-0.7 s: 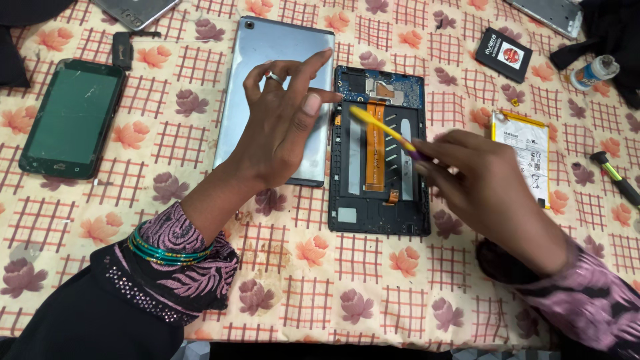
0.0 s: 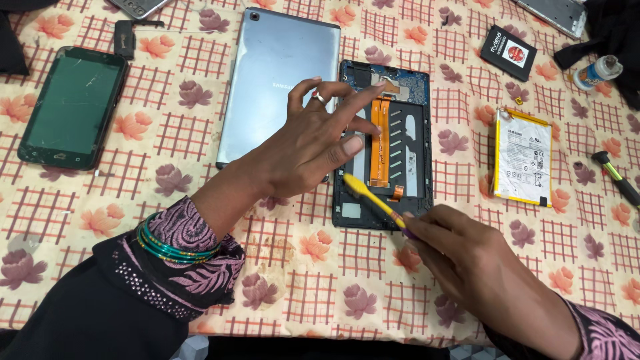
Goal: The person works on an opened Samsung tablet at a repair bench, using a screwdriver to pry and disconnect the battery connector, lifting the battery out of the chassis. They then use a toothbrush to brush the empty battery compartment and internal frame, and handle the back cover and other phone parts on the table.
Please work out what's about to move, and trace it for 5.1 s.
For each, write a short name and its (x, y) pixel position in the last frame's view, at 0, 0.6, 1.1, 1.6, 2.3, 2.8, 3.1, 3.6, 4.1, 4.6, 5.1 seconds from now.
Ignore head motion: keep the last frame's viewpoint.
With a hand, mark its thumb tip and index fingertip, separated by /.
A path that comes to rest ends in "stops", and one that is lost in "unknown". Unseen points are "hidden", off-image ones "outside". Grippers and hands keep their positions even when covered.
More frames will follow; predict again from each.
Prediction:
yellow toothbrush: (388, 210) (393, 186) (395, 198) (405, 194) (416, 202) (417, 203) (417, 208) (398, 202) (440, 200) (411, 203) (430, 230)
left hand: (358, 143)/(381, 83) (357, 131)/(375, 83) stops
right hand: (422, 251)/(410, 225) (434, 214)/(419, 189) (423, 222)/(408, 202) (439, 219)/(422, 192) (462, 224)/(447, 200) (463, 233)/(448, 205) (457, 236)/(440, 215) (437, 224)/(420, 198) (481, 226)/(461, 200) (456, 226)/(440, 206) (468, 251)/(451, 225)

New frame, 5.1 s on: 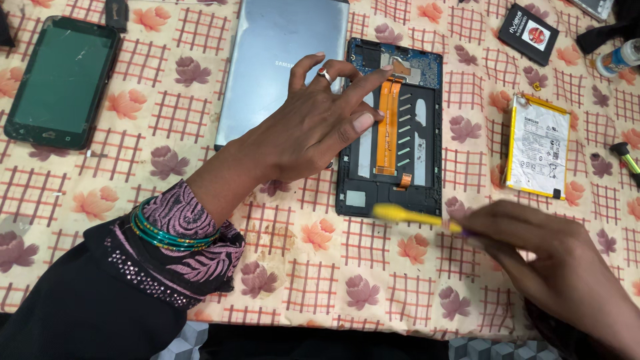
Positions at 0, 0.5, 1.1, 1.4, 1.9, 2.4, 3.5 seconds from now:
yellow toothbrush: (436, 221) (407, 216) (441, 206) (434, 205) (459, 211) (507, 197) (487, 210)
left hand: (369, 115)/(386, 66) (360, 162)/(384, 69) stops
right hand: (476, 244)/(459, 217) (454, 243)/(432, 215) (485, 239)/(473, 209) (473, 237)/(458, 207) (507, 240)/(492, 208) (548, 219)/(539, 195) (536, 237)/(522, 212)

